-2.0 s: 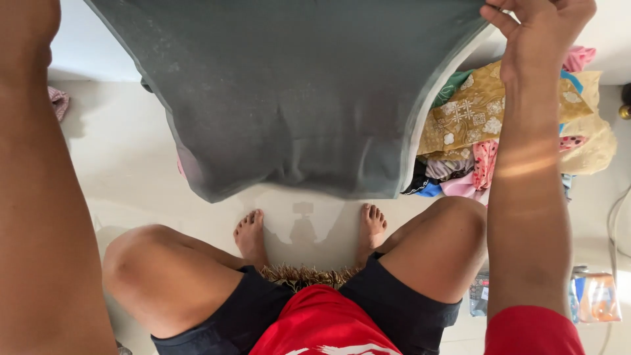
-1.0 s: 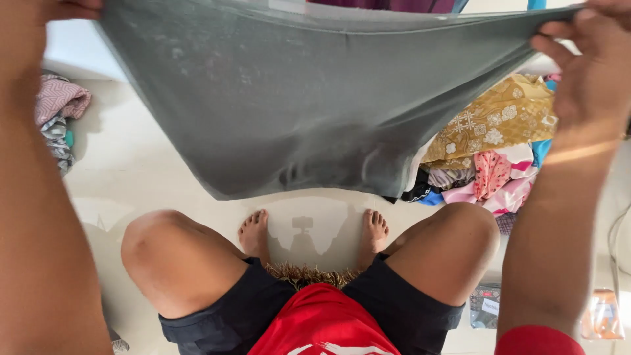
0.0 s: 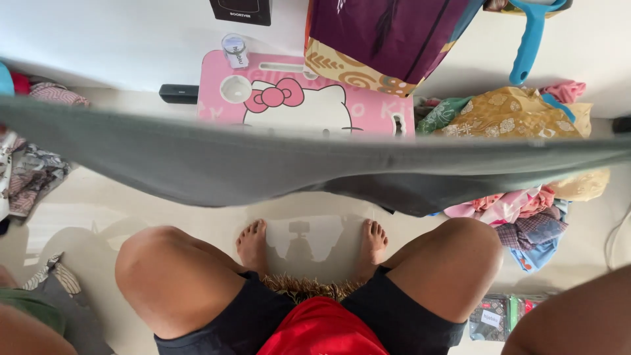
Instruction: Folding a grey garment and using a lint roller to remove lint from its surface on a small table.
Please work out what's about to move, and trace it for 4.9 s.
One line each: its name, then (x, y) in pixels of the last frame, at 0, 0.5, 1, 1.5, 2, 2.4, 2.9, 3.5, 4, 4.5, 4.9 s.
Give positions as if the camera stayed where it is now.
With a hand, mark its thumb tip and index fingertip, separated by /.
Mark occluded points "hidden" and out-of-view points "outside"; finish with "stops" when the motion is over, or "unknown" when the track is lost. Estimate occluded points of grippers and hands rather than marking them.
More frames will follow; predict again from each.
grey garment: (311, 104) (318, 99) (325, 93) (309, 141) (311, 154) (307, 146) (308, 128) (307, 130) (308, 123) (306, 128) (306, 130)

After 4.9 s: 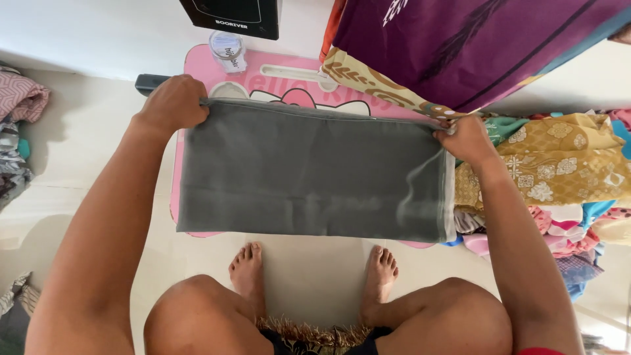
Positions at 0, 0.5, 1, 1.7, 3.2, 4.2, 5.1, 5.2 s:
grey garment: (315, 173) (318, 192) (318, 134) (322, 158) (318, 181) (312, 180) stops
left hand: (202, 107)/(202, 97) (169, 139)/(178, 113) (77, 79)/(74, 52) (189, 193)/(197, 189) (211, 214)/(200, 215) (326, 171)/(319, 141) (281, 161)/(260, 127) (303, 158)/(295, 128)
right hand: (437, 123)/(456, 142) (464, 176)/(466, 172) (563, 124)/(585, 116) (440, 219)/(440, 211) (423, 234)/(425, 229) (326, 174)/(334, 144) (360, 166)/(387, 137) (324, 160)/(338, 130)

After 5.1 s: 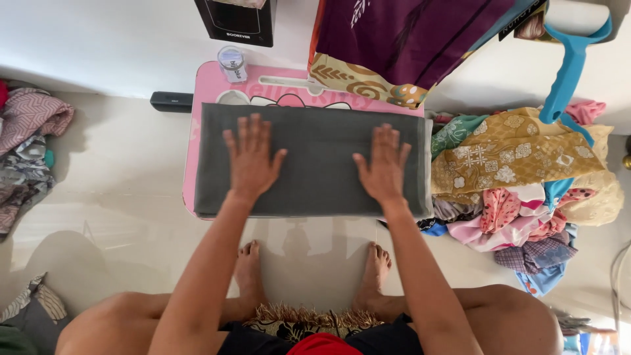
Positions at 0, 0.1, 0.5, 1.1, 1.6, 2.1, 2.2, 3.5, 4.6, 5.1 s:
blue lint roller: (575, 49) (575, 49) (575, 49) (575, 49) (575, 49) (575, 49) (575, 49) (588, 97) (366, 141) (433, 160)
left hand: (285, 152)/(267, 122) (304, 149)/(297, 123) (283, 149)/(265, 120) (265, 163)/(247, 138) (237, 168)/(213, 145) (230, 172)/(205, 146) (231, 171)/(205, 145) (234, 171)/(210, 148) (237, 174)/(212, 150) (239, 176)/(210, 144)
right hand: (355, 156)/(378, 129) (323, 152)/(334, 125) (371, 142)/(386, 116) (366, 170)/(386, 146) (393, 176)/(417, 156) (393, 178)/(418, 157) (394, 180)/(420, 158) (565, 126)/(605, 102) (387, 152)/(376, 137) (450, 173)/(441, 156)

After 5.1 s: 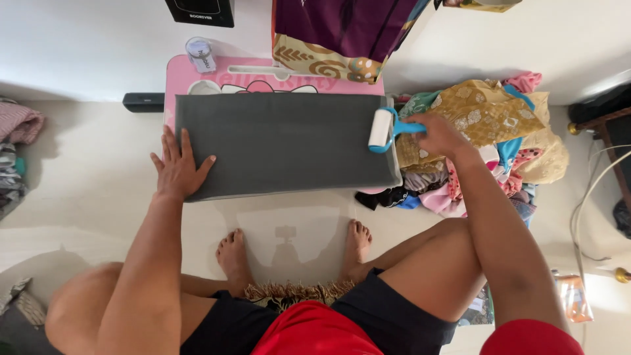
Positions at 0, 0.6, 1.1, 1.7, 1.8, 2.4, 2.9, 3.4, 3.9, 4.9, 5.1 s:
blue lint roller: (394, 128) (365, 146) (261, 162) (262, 153) (279, 151) (306, 160) (308, 161) (308, 161) (307, 159) (294, 160) (258, 165)
left hand: (213, 159)/(182, 131) (182, 80)/(72, 30) (126, 76)/(49, 51) (189, 189)/(181, 180) (196, 198)/(182, 177) (196, 189)/(192, 177) (186, 183)/(182, 182) (184, 189)/(183, 187) (179, 195)/(186, 192) (170, 193)/(156, 190) (144, 156)/(121, 150)
right hand: (411, 138)/(401, 124) (391, 153)/(377, 143) (287, 168)/(273, 157) (285, 162)/(274, 148) (300, 160)/(289, 145) (325, 170)/(318, 157) (327, 171)/(321, 158) (326, 169)/(320, 156) (326, 169)/(320, 155) (311, 167)/(303, 154) (279, 170)/(267, 158)

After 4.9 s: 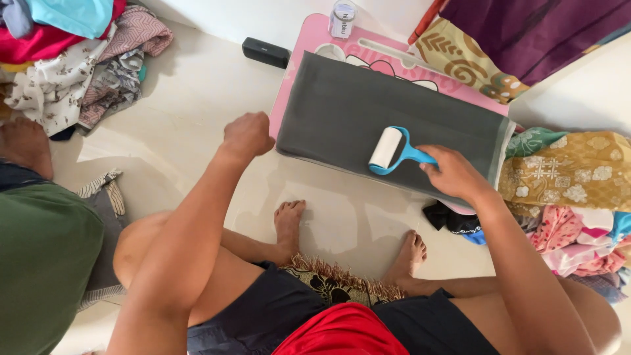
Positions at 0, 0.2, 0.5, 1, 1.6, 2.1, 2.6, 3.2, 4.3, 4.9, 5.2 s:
blue lint roller: (404, 152) (366, 143) (294, 129) (333, 98) (336, 79) (335, 74) (479, 125) (501, 140) (477, 154) (371, 134) (356, 142)
left hand: (274, 138)/(261, 130) (279, 96)/(260, 82) (286, 61)/(265, 35) (306, 167)/(312, 159) (315, 165)/(312, 168) (335, 147)/(327, 128) (335, 140)/(324, 123) (324, 135)/(317, 119) (299, 132)/(289, 121) (292, 125)/(285, 119) (284, 124)/(280, 115)
right hand: (422, 165)/(416, 149) (388, 155)/(378, 140) (318, 142)/(306, 124) (351, 111)/(345, 95) (350, 92)/(346, 76) (353, 85)/(349, 69) (499, 135)/(494, 121) (522, 150)/(515, 136) (499, 168)/(492, 152) (397, 141)/(386, 126) (380, 156)/(375, 138)

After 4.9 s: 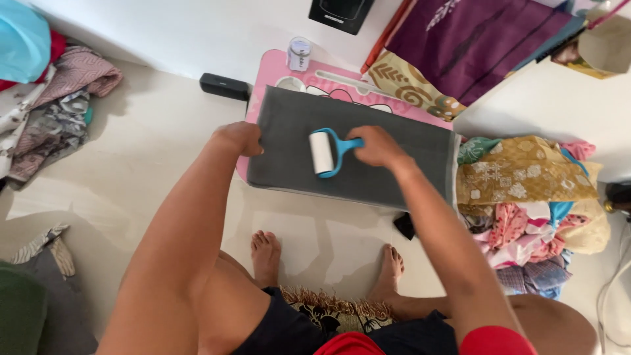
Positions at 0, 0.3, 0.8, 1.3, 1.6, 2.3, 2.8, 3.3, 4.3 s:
blue lint roller: (338, 149) (326, 158) (315, 158) (325, 129) (276, 111) (375, 120) (435, 146) (287, 126) (311, 153)
left hand: (261, 150)/(253, 144) (253, 150)/(247, 141) (243, 138)/(235, 130) (239, 132)/(230, 123) (238, 127)/(227, 117) (272, 143)/(265, 131) (265, 137)/(260, 128) (256, 116)/(250, 103) (254, 124)/(243, 104)
right hand: (362, 153)/(350, 140) (350, 169)/(343, 153) (334, 172)/(327, 156) (339, 142)/(335, 127) (294, 125)/(288, 110) (395, 129)/(391, 114) (454, 157)/(449, 144) (312, 137)/(303, 123) (335, 164)/(327, 150)

